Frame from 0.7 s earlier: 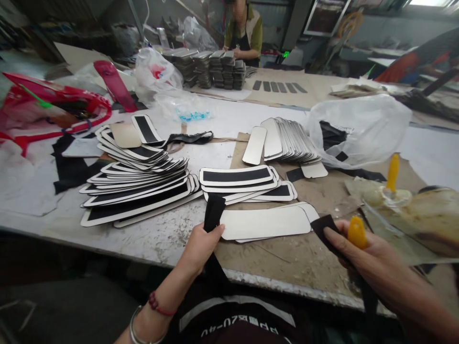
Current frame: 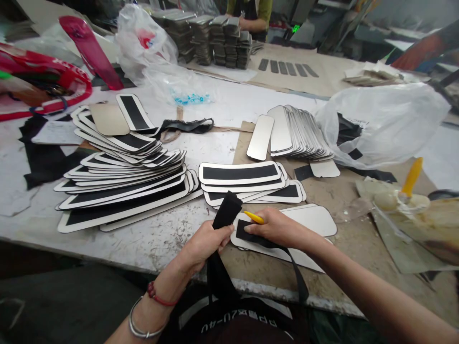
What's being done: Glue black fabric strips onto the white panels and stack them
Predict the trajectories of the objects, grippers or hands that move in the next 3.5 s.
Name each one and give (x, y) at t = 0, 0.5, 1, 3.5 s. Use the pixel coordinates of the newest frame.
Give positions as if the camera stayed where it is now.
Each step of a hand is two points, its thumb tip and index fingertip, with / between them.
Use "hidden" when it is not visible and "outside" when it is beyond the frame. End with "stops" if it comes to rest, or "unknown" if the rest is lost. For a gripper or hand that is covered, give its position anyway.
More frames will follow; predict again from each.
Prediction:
yellow-handled glue brush: (255, 219) (251, 220) (332, 239) (384, 284)
bundle of black fabric strips: (226, 214) (227, 211) (228, 215) (203, 223)
white rounded panel: (281, 245) (282, 245) (276, 240) (294, 250)
black fabric strip: (280, 248) (285, 252) (277, 237) (296, 250)
left hand: (238, 226)/(227, 241) (240, 225)/(227, 238) (242, 227)/(227, 240) (229, 235)/(212, 247)
right hand: (248, 229)/(262, 235) (244, 229)/(254, 235) (316, 241)/(323, 251) (365, 250)/(361, 266)

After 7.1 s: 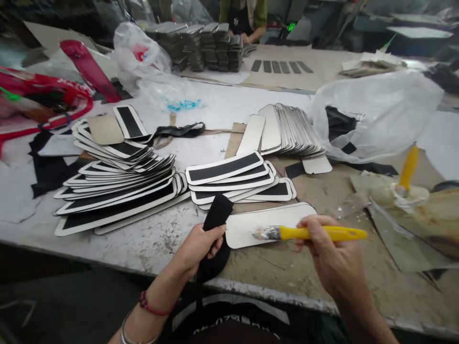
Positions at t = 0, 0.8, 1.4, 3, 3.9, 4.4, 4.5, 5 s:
yellow-handled glue brush: (308, 233) (339, 227) (313, 265) outside (238, 217) (235, 218) (234, 218) (308, 211)
bundle of black fabric strips: (217, 216) (214, 216) (196, 214) (200, 241) (212, 215) stops
black fabric strip: hidden hidden hidden (427, 305) (268, 244) (268, 248) (269, 248) (263, 225)
left hand: (228, 226)/(219, 246) (226, 226)/(216, 243) (215, 223)/(206, 232) (221, 249)/(215, 245) (224, 228)/(218, 241) (229, 226)/(220, 237) (228, 227)/(219, 238) (229, 226)/(217, 247)
right hand: (301, 225)/(293, 225) (334, 222)/(330, 220) (321, 259)/(302, 259) (422, 230)/(406, 240) (232, 224)/(238, 226) (231, 223)/(236, 222) (234, 225)/(241, 223) (301, 214)/(305, 216)

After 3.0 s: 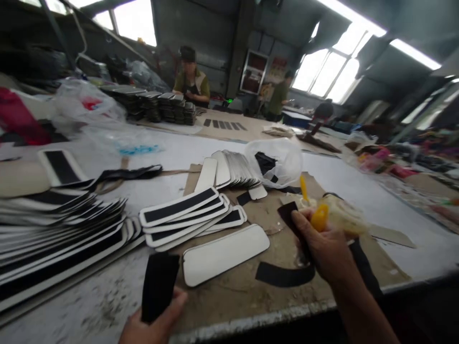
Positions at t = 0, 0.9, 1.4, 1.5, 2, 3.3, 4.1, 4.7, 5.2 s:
yellow-handled glue brush: (316, 225) (200, 250) (197, 252) (197, 252) (258, 229) (275, 228) (278, 240) (270, 242) (258, 231)
bundle of black fabric strips: (159, 287) (173, 254) (177, 252) (176, 252) (176, 252) (180, 252) (155, 258) (143, 259) (134, 247)
white rounded panel: (226, 254) (234, 247) (237, 247) (234, 248) (226, 254) (228, 252) (228, 251) (216, 255) (210, 240)
black fabric strip: (305, 258) (232, 270) (232, 272) (232, 273) (224, 253) (228, 251) (226, 250) (215, 254) (209, 238)
left hand: (183, 285)/(177, 289) (186, 264)/(179, 281) (191, 260)/(182, 276) (190, 261)/(181, 277) (192, 261)/(179, 289) (194, 259)/(180, 289) (178, 260)/(161, 291) (173, 261)/(163, 273) (157, 248)/(144, 272)
right hand: (292, 216)/(293, 225) (195, 259)/(201, 260) (193, 258)/(199, 257) (197, 260)/(204, 256) (253, 233)/(257, 235) (269, 227)/(271, 234) (261, 230)/(270, 240) (253, 233)/(265, 246) (243, 215)/(252, 227)

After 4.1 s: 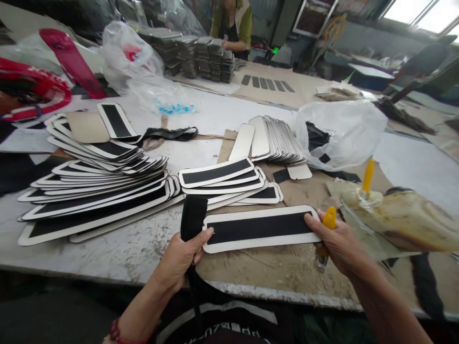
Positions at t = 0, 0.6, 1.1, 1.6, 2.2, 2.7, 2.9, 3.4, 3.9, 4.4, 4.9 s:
yellow-handled glue brush: (326, 234) (315, 233) (302, 219) (277, 178) (283, 219) (306, 227) (318, 224) (271, 246) (236, 238) (261, 252) (291, 219)
bundle of black fabric strips: (193, 220) (182, 218) (174, 206) (159, 180) (206, 218) (206, 217) (206, 218) (204, 218) (202, 234) (225, 247) (194, 225)
white rounded panel: (261, 228) (248, 229) (244, 214) (225, 178) (221, 179) stops
white rounded panel: hidden hidden (250, 215) (250, 215) (251, 218) (259, 221) (260, 220) (259, 222) (262, 226) stops
black fabric strip: (260, 227) (247, 228) (243, 212) (225, 177) (221, 179) stops
black fabric strip: hidden hidden hidden hidden hidden hidden hidden hidden hidden (248, 231) (292, 252)
left hand: (213, 227)/(197, 248) (209, 227)/(199, 233) (195, 212)/(184, 229) (182, 178)/(176, 193) (221, 226)/(208, 242) (223, 227)/(210, 243) (223, 227)/(209, 248) (220, 225)/(212, 234) (220, 245)/(209, 270) (240, 258)/(240, 274) (214, 232)/(212, 237)
right hand: (305, 217)/(313, 230) (294, 219)/(305, 234) (287, 197)/(293, 211) (261, 163)/(270, 174) (291, 203)/(275, 213) (299, 221)/(300, 225) (313, 217)/(312, 221) (268, 238)/(264, 244) (211, 232)/(224, 241) (250, 230)/(255, 244) (273, 223)/(283, 231)

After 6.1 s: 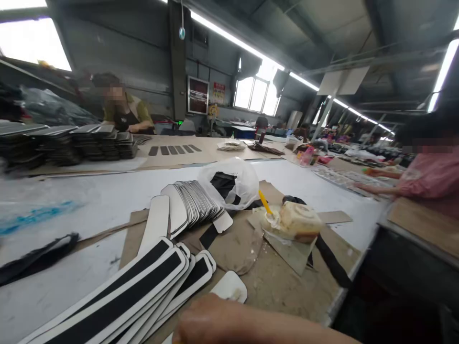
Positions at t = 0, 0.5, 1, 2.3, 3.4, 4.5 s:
yellow-handled glue brush: hidden (239, 288) (238, 286) (254, 270) (245, 299) (239, 293)

